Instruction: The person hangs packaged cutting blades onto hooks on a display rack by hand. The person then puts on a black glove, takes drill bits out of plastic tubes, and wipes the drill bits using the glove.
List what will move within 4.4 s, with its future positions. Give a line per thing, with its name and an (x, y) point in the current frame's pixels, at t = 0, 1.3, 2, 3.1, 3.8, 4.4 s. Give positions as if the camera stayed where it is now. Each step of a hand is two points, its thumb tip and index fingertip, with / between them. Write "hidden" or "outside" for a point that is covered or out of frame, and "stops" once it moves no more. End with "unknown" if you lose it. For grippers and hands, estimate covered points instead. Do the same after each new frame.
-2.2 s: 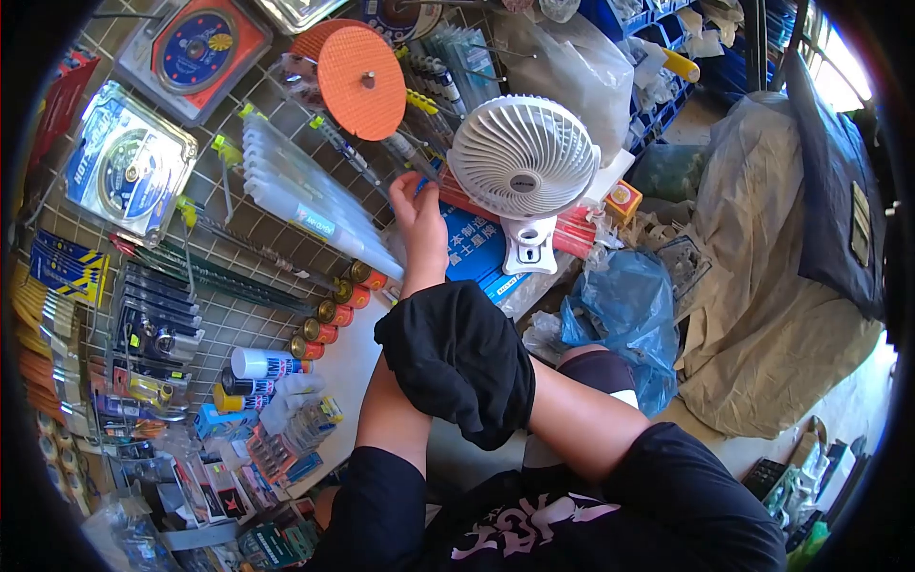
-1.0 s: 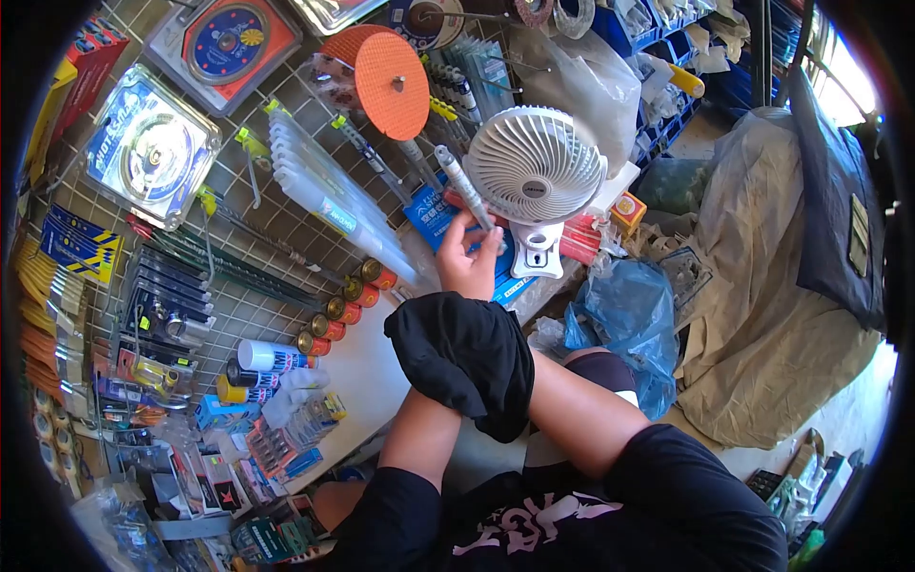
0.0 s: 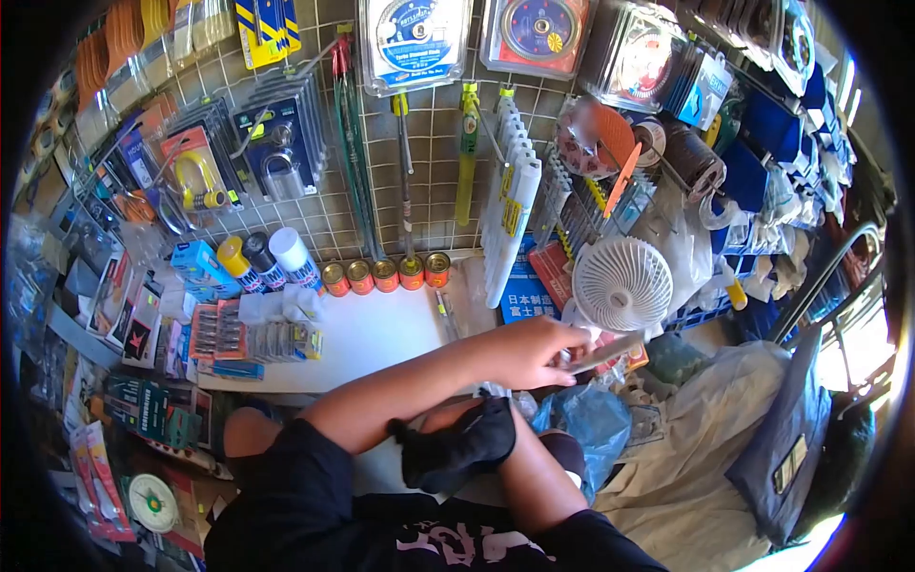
black cloth: (457, 446) (430, 391) (361, 423) (310, 378) (344, 396) (316, 378)
drill bit in clear plastic tube: (603, 353) (377, 361) (378, 393) (358, 381) (354, 405) (334, 387)
left hand: (568, 386)/(586, 359) (346, 370)/(350, 363) (344, 403)/(356, 411) (272, 366)/(262, 338) (323, 367)/(337, 376) (283, 346)/(295, 338)
right hand: (441, 464)/(425, 454) (415, 352)/(427, 347) (374, 402)/(368, 402) (354, 402)/(361, 401) (352, 415)/(352, 434) (352, 416)/(351, 393)

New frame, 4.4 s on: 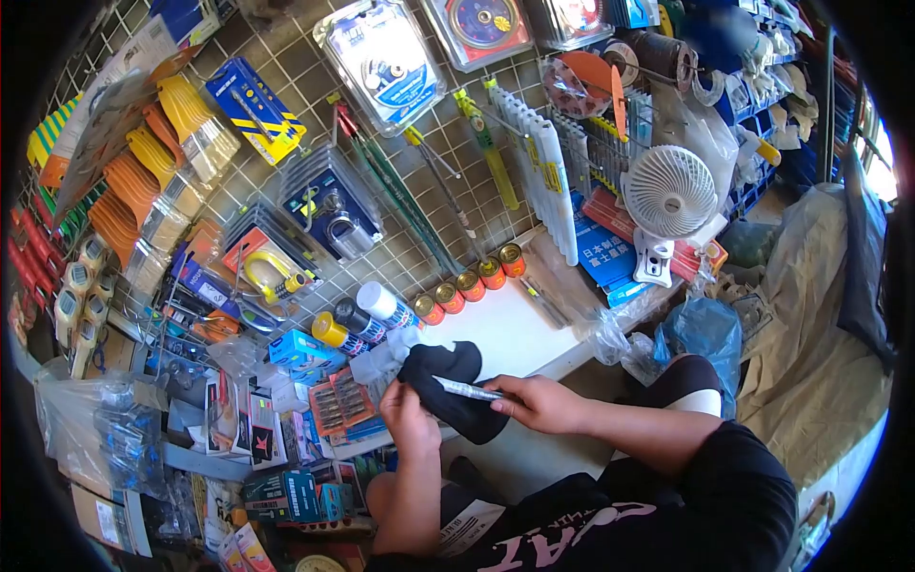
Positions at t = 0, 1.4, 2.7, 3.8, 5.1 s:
black cloth: (450, 389) (467, 398) (519, 348) (505, 398) (525, 427)
drill bit in clear plastic tube: (469, 390) (732, 259) (597, 399) (525, 366) (502, 413)
left hand: (411, 374)/(419, 363) (406, 378)/(424, 358) (457, 355)/(480, 325) (465, 346)/(472, 336) (549, 408)/(543, 410)
right hand: (495, 407)/(486, 390) (693, 228)/(689, 205) (572, 404)/(571, 383) (515, 378)/(517, 389) (560, 317)/(555, 305)

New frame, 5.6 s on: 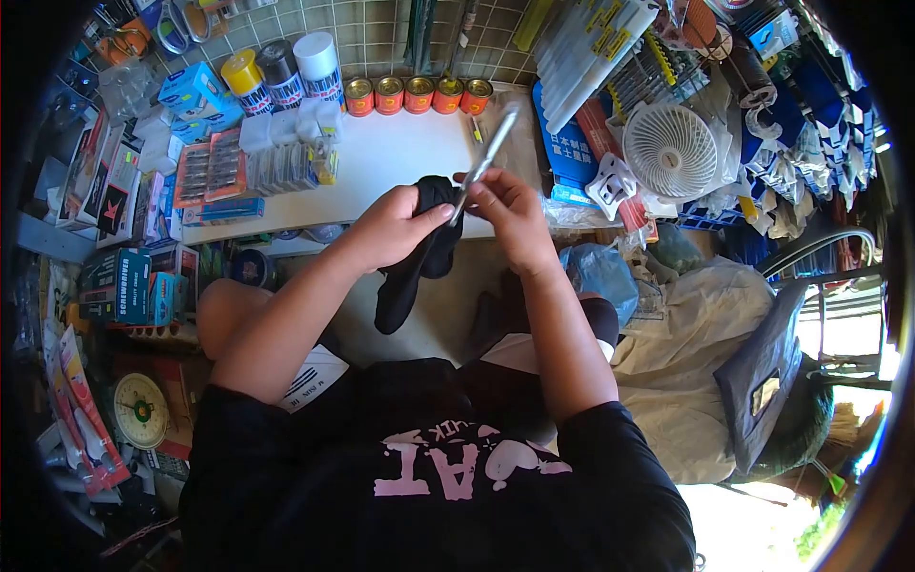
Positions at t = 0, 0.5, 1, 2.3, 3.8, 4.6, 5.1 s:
black cloth: (422, 246) (398, 211) (366, 195) (414, 154) (414, 255) (415, 210) (393, 186)
drill bit in clear plastic tube: (483, 162) (477, 163) (471, 145) (475, 156) stops
drill bit in clear plastic tube: hidden hidden hidden (647, 106) (485, 142) (454, 116) (420, 57)
left hand: (449, 211)/(447, 215) (417, 150)/(425, 158) (375, 136)/(388, 133) (417, 108)/(437, 99) (436, 219)/(445, 204) (430, 190)/(441, 172) (411, 157)/(412, 159)
right hand: (473, 185)/(470, 181) (476, 192)/(485, 188) (479, 175)/(483, 173) (635, 105)/(642, 114) (514, 122)/(491, 103) (587, 102)/(574, 47) unknown

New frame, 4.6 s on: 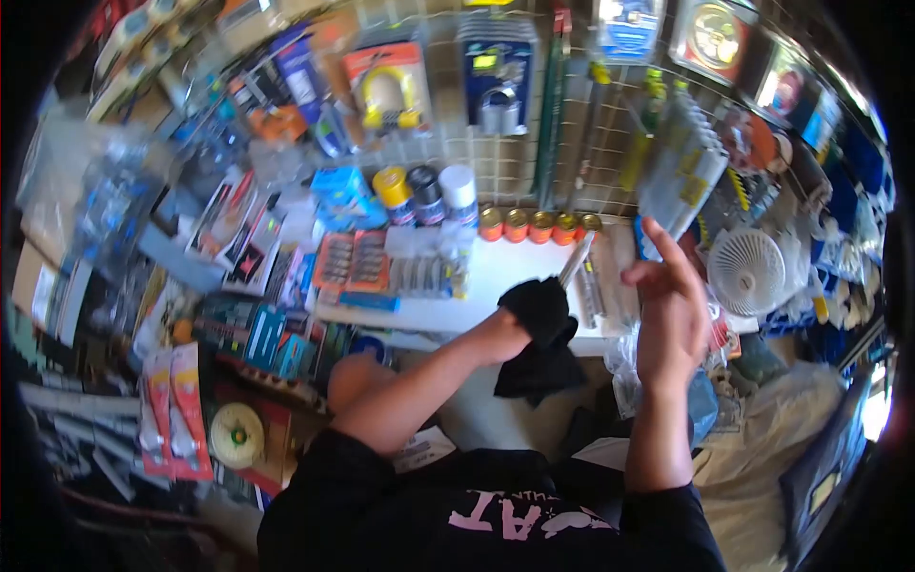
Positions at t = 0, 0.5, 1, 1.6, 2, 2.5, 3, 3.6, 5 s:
black cloth: (539, 336) (531, 321) (503, 314) (558, 302) (561, 364) (534, 359) (549, 351) (530, 272) (488, 254)
drill bit in clear plastic tube: (575, 262) (531, 231) (484, 222) (531, 230) (583, 305) (568, 316) (585, 309) (540, 303) (581, 283)
left hand: (552, 322)/(562, 307) (546, 301)/(547, 302) (510, 294)/(515, 279) (536, 296)/(536, 295) (559, 349)/(560, 352) (538, 346)/(543, 339) (562, 332)/(568, 327) (491, 256)/(511, 249) (471, 260)/(468, 223)

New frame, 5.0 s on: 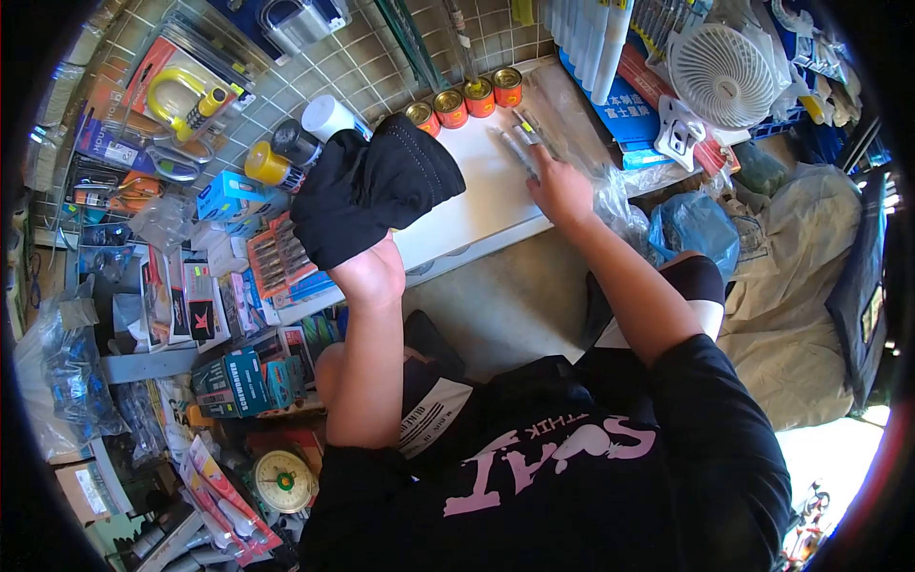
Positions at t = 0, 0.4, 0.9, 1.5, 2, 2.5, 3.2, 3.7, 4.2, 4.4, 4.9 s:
black cloth: (372, 186) (371, 187) (354, 194) (384, 171) (369, 194) (409, 176) (495, 259) (489, 232) (508, 261) (500, 258) (499, 254)
drill bit in clear plastic tube: hidden hidden hidden hidden hidden (686, 39) (545, 196) (533, 206) (540, 182) (548, 187) (553, 189)
left hand: (352, 207)/(330, 165) (351, 211)/(329, 158) (334, 164)/(352, 134) (364, 145)/(382, 149) (361, 145)/(384, 159) (362, 177)/(373, 177) (534, 240)/(523, 227) (510, 234)/(517, 215) (507, 250)/(510, 239) (501, 238)/(499, 233) (507, 255)/(503, 238)
right hand: (531, 183)/(535, 152) (579, 133)/(594, 138) (632, 12)/(627, 3) (639, 4)/outside (622, 4)/(624, 2) (675, 42)/(676, 45) (550, 171)/(536, 139) (541, 183)/(542, 126) (547, 169)/(543, 139) (535, 181)/(555, 160) (536, 180)/(561, 175)

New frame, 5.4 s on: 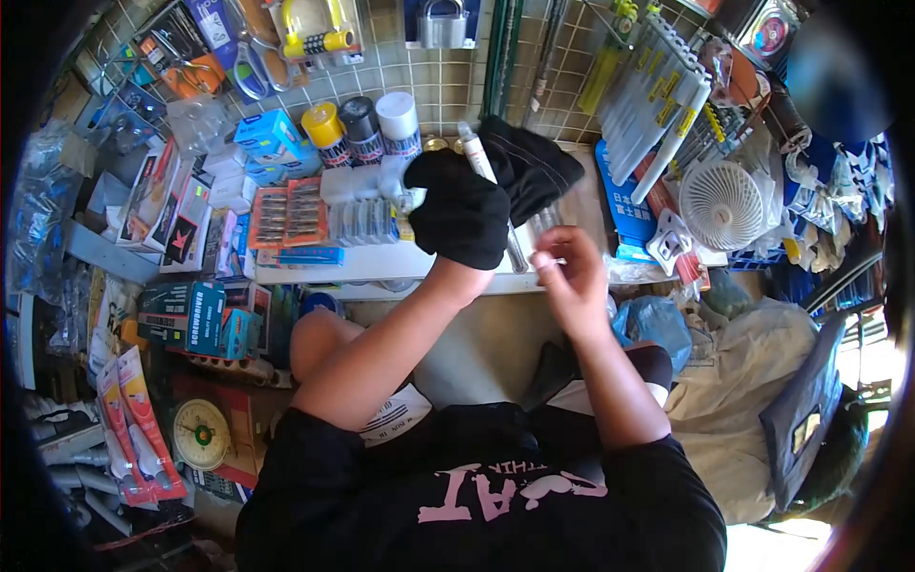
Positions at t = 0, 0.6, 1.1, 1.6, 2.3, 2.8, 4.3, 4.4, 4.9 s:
black cloth: (479, 193) (447, 207) (404, 180) (356, 166) (343, 168) (341, 158) (374, 166) (374, 163) (383, 175)
drill bit in clear plastic tube: (489, 189) (481, 248) (475, 252) (517, 222) (505, 202) (495, 189) (537, 211) stops
left hand: (489, 212)/(492, 205) (459, 201)/(468, 175) (421, 171)/(420, 151) (338, 138)/(366, 130) (321, 150)/(346, 139) (319, 141)/(344, 129) (350, 137)/(385, 146) (347, 134)/(382, 142) (359, 144)/(399, 152)
right hand: (534, 256)/(543, 245) (516, 287)/(498, 289) (513, 273)/(517, 263) (526, 249)/(533, 233) (526, 238)/(523, 211) (516, 223)/(522, 200) (674, 111)/(676, 112) (672, 113)/(679, 115) (701, 167)/(702, 166)

